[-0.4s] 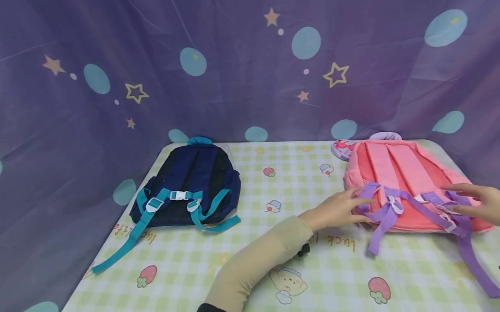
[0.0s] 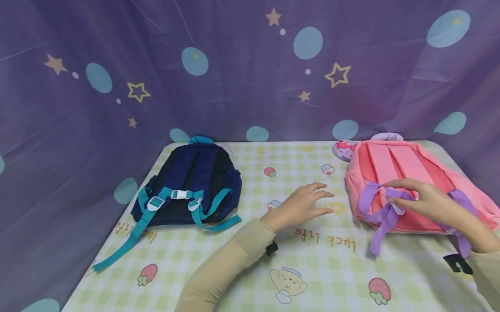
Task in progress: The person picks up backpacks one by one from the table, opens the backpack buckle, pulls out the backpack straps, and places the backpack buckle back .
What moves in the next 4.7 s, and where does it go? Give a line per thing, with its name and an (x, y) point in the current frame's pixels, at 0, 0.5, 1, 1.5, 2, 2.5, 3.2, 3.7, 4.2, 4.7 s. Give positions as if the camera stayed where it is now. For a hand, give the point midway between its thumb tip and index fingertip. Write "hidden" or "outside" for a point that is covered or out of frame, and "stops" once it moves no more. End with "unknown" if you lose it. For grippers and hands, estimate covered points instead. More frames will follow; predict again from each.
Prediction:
navy backpack with teal straps: (191, 185) (191, 185) (191, 185) (191, 185) (191, 185) (191, 185) (191, 185) (192, 185) (200, 185) (211, 183)
left hand: (328, 203) (291, 199) (251, 194) (214, 191) (182, 191) (160, 197) (153, 201) (154, 203) (162, 204) (174, 203)
right hand: (383, 195) (331, 191) (296, 190) (265, 193) (243, 195) (230, 194) (223, 194) (223, 196) (232, 197) (244, 197)

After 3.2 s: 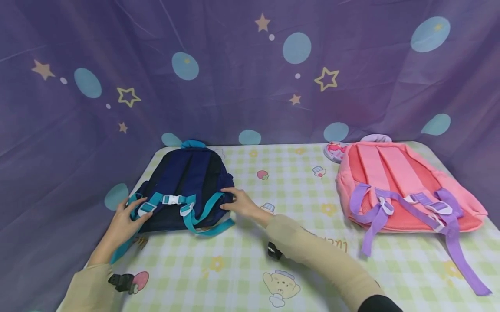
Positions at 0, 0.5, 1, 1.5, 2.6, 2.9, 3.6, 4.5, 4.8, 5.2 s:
navy backpack with teal straps: (183, 190) (184, 190) (192, 189) (203, 187) (228, 185) (236, 185) (252, 187) (268, 188) (271, 189) (272, 189)
left hand: (143, 206) (145, 208) (153, 210) (166, 208) (193, 205) (199, 206) (216, 207) (232, 212) (235, 215) (235, 217)
right hand: (215, 198) (216, 200) (224, 201) (236, 200) (264, 201) (271, 202) (289, 204) (309, 206) (313, 207) (314, 206)

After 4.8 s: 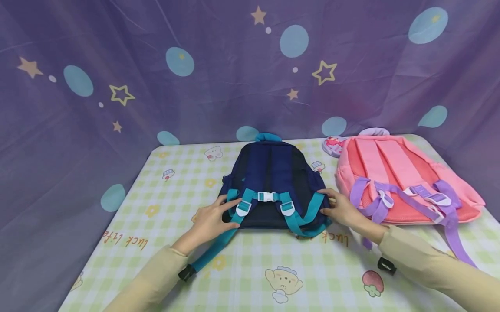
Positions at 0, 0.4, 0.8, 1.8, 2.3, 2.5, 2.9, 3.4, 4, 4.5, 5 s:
left hand: (235, 213) (235, 215) (231, 216) (240, 198) (255, 195) (258, 196) (258, 197) (259, 197) (260, 192) stops
right hand: (314, 202) (315, 202) (315, 201) (297, 190) (280, 194) (274, 195) (270, 196) (267, 196) stops

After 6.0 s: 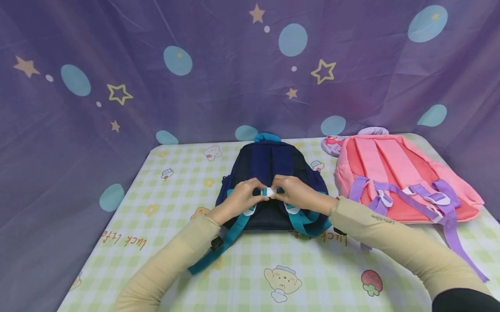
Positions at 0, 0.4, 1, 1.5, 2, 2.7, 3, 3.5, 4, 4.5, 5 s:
left hand: (262, 195) (262, 195) (258, 192) (253, 185) (251, 180) (251, 178) (251, 178) (252, 178) (253, 179) stops
right hand: (266, 197) (266, 197) (271, 195) (270, 196) (271, 196) (263, 179) stops

